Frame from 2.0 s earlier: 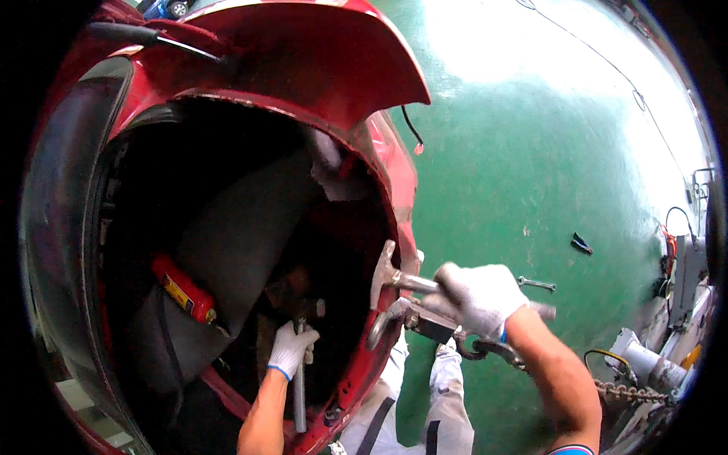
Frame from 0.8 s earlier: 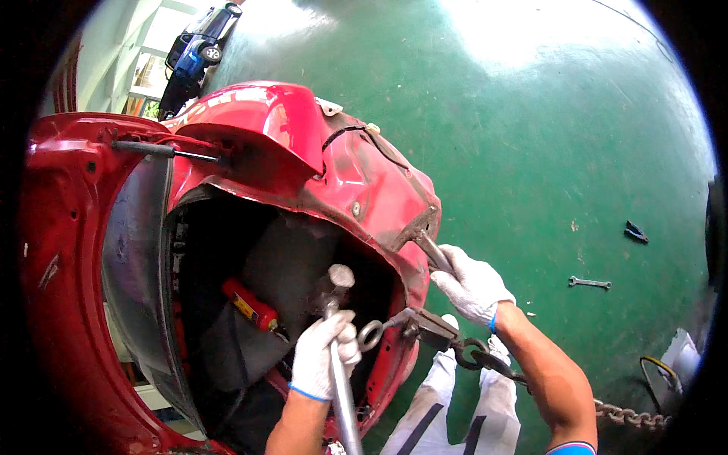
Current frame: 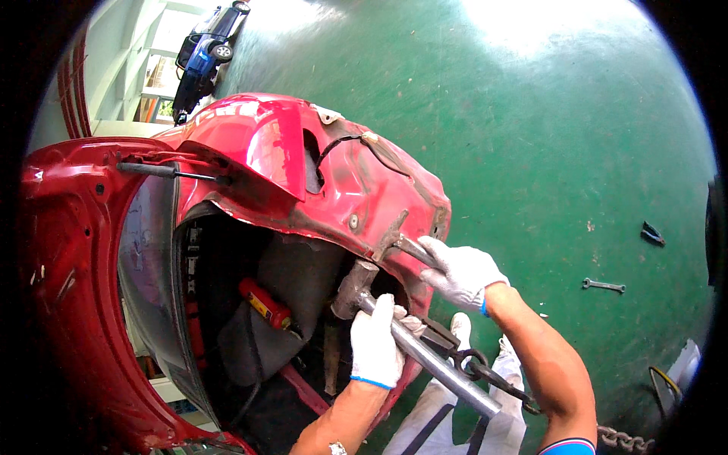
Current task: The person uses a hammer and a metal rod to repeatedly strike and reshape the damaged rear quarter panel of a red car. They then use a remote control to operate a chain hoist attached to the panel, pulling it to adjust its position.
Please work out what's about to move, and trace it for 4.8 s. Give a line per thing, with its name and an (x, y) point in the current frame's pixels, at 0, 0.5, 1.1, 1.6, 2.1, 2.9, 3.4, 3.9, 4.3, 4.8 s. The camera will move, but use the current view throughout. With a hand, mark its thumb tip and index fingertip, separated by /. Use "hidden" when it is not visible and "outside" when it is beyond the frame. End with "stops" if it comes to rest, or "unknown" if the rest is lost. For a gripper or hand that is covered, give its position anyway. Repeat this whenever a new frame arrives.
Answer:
sledge hammer with steel handle: (398, 332) (401, 330) (400, 336) (392, 337) (391, 339) (344, 387) (368, 398) (380, 395) (379, 392) (370, 394)
body hammer with narrow chisel head: (430, 258) (442, 243) (438, 250) (426, 264) (429, 271) (426, 315) (408, 326) (439, 328) (416, 361) (439, 323)
left hand: (386, 296)/(392, 309) (392, 297)/(396, 308) (392, 301)/(393, 311) (391, 305)/(389, 311) (391, 307)/(389, 316) (341, 366)/(344, 364) (367, 377)/(369, 376) (380, 372)/(379, 375) (378, 367)/(378, 372) (375, 368)/(374, 370)
right hand: (428, 272)/(426, 241) (437, 255)/(438, 219) (436, 266)/(440, 232) (427, 279)/(429, 242) (426, 286)/(429, 251) (430, 332)/(414, 296) (406, 337)/(403, 309) (427, 339)/(444, 325) (405, 373)/(417, 339) (419, 337)/(422, 326)

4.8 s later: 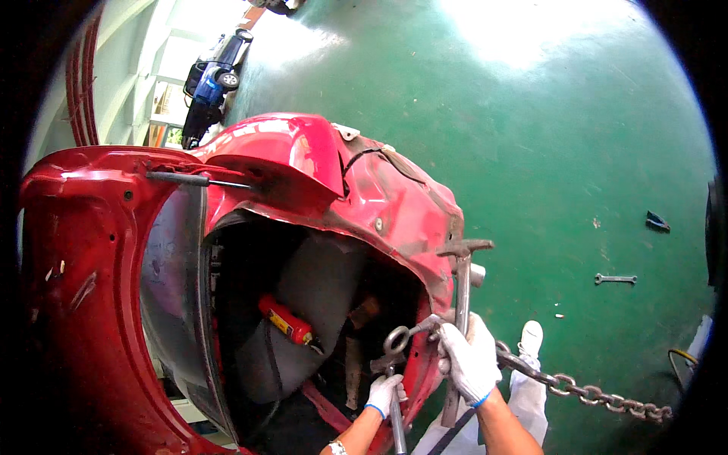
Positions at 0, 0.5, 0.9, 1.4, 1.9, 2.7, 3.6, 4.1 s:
sledge hammer with steel handle: (394, 402) (358, 337) (361, 330) (374, 370) (399, 410) (407, 411) (405, 411) (396, 411)
body hammer with narrow chisel head: (462, 313) (473, 306) (484, 321) (441, 308) (422, 272) (424, 279) (467, 234) (454, 353)
left hand: (398, 376)/(397, 378) (370, 323)/(367, 315) (366, 306)/(371, 301) (373, 347)/(376, 350) (401, 388)/(402, 391) (407, 390)/(407, 393) (406, 388)/(405, 395) (401, 389)/(399, 393)
right hand: (444, 326)/(446, 318) (455, 336)/(452, 326) (466, 340)/(469, 337) (430, 322)/(446, 304) (414, 287)/(431, 269) (427, 270)/(430, 264) (488, 219)/(491, 217) (452, 366)/(458, 346)

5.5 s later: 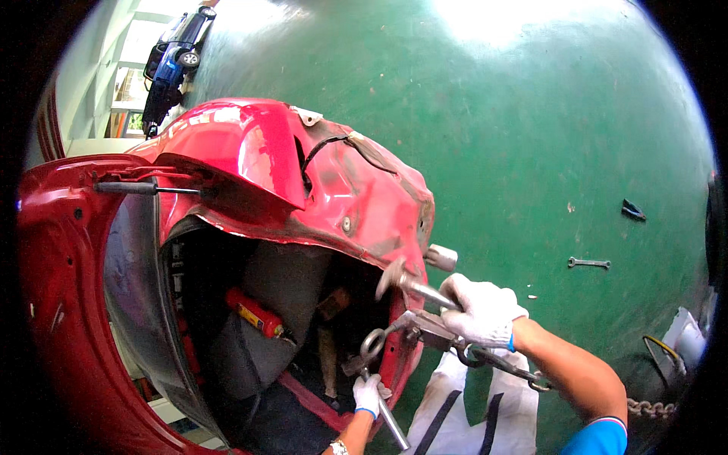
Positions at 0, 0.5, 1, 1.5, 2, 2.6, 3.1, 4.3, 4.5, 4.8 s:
sledge hammer with steel handle: (377, 398) (377, 397) (380, 397) (380, 396) (384, 396) (390, 393) (387, 389) (395, 389) (384, 388) (371, 355)
body hammer with narrow chisel head: (438, 299) (399, 305) (431, 295) (401, 302) (408, 322) (352, 291) (357, 283) (377, 390) (374, 380) (383, 344)
left hand: (377, 376)/(374, 378) (375, 373)/(374, 377) (372, 374)/(369, 377) (375, 372)/(374, 376) (379, 371)/(374, 374) (385, 371)/(379, 374) (384, 370)/(378, 373) (386, 368)/(385, 374) (384, 368)/(386, 371) (380, 354)/(377, 349)
right hand: (435, 309)/(449, 296) (386, 296)/(388, 306) (403, 294)/(407, 296) (382, 307)/(387, 309) (394, 330)/(406, 313) (352, 303)/(364, 285) (353, 299)/(366, 277) (364, 392)/(376, 372) (366, 380)/(380, 364) (373, 323)/(383, 315)

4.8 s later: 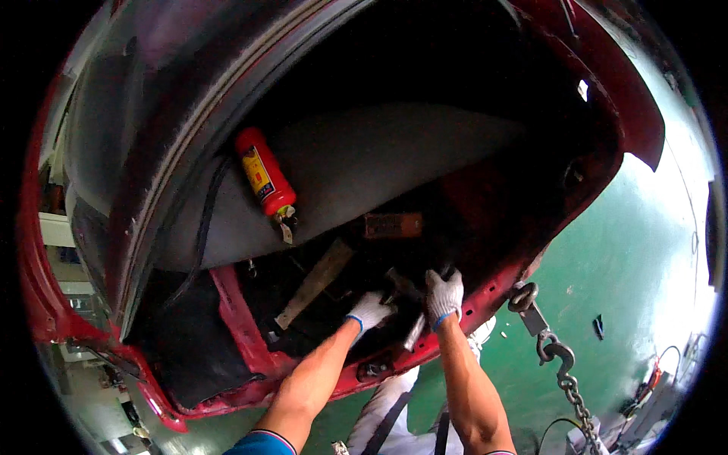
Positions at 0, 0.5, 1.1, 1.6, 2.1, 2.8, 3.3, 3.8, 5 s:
sledge hammer with steel handle: (381, 305) (359, 302) stops
body hammer with narrow chisel head: (430, 301) (441, 278) (434, 281) stops
cigarette in yellow holder: hidden hidden hidden (380, 414) (318, 432) outside hidden hidden hidden
left hand: (395, 310)/(388, 302) (346, 361)/(355, 352) outside (397, 440)/(386, 413) (332, 442)/(319, 428) outside unknown
right hand: (431, 273)/(440, 271) (431, 275)/(447, 275) (446, 383)/(451, 370) (497, 416)/(498, 413) (513, 412)/(511, 408) (495, 441)/(495, 438) outside outside (492, 443)/(492, 440)

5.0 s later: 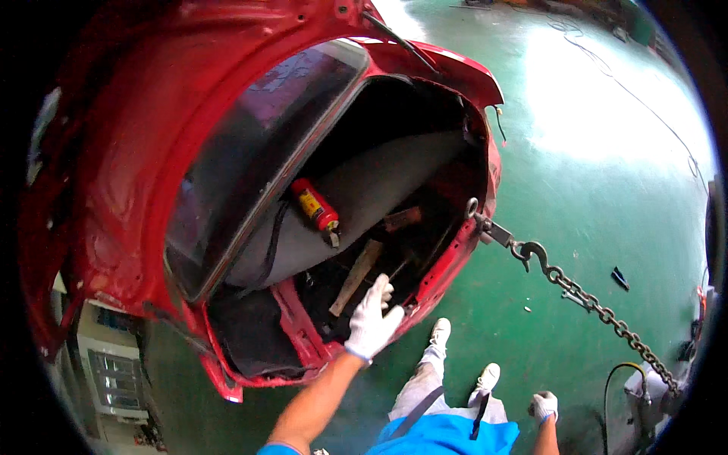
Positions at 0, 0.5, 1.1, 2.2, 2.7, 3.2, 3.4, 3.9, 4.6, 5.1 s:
orange remote control: (402, 220) (406, 219) (438, 309) (501, 432) (488, 432) (489, 431) (503, 431) (527, 435) (512, 432) (519, 431)
left hand: (398, 311)/(382, 277) (400, 230)/(403, 208) (423, 304)/(445, 288) (504, 409)/(512, 389) (492, 408)/(498, 388) (488, 411)/(491, 382) (464, 411)/(470, 387) unknown
right hand: (535, 396)/(535, 395) outside (464, 325)/(470, 306) (514, 434)/(516, 409) (514, 417)/(504, 405) (510, 419)/(504, 406) (522, 420)/(517, 411) (531, 419)/(529, 410) (535, 427)/(531, 417) (549, 430)/(540, 415)

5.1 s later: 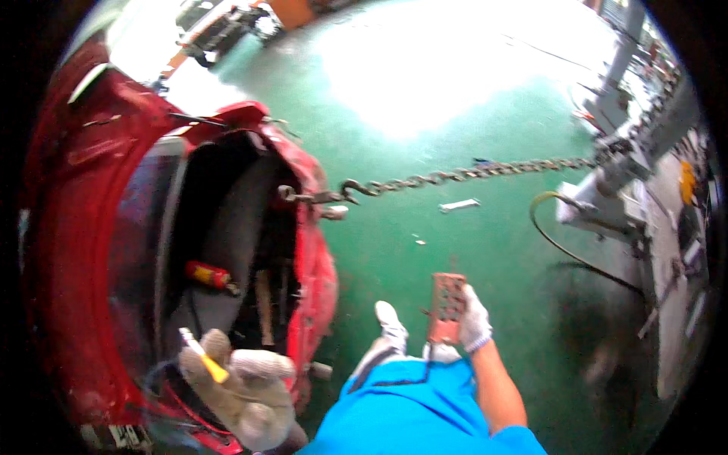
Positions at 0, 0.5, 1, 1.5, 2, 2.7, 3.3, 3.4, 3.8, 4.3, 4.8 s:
orange remote control: (447, 308) (452, 308) (453, 310) (450, 310) (462, 313) (464, 307) (458, 306) stops
cigarette in yellow holder: (204, 355) (275, 343) (253, 445) (241, 450) hidden hidden hidden hidden hidden hidden hidden
left hand: (252, 420)/(191, 342) (302, 410)/(270, 328) outside outside (325, 449)/(322, 408) (358, 375)/(350, 369) (354, 361)/(347, 354) stops
right hand: (473, 286)/(454, 284) (468, 287)/(452, 284) (462, 290)/(448, 289) (462, 294)/(456, 291) (457, 299)/(451, 292) (475, 294)/(469, 286) (467, 292)/(461, 289) (468, 293)/(463, 288) (466, 291)/(461, 286) (465, 291)/(460, 288) (458, 292)/(454, 286)

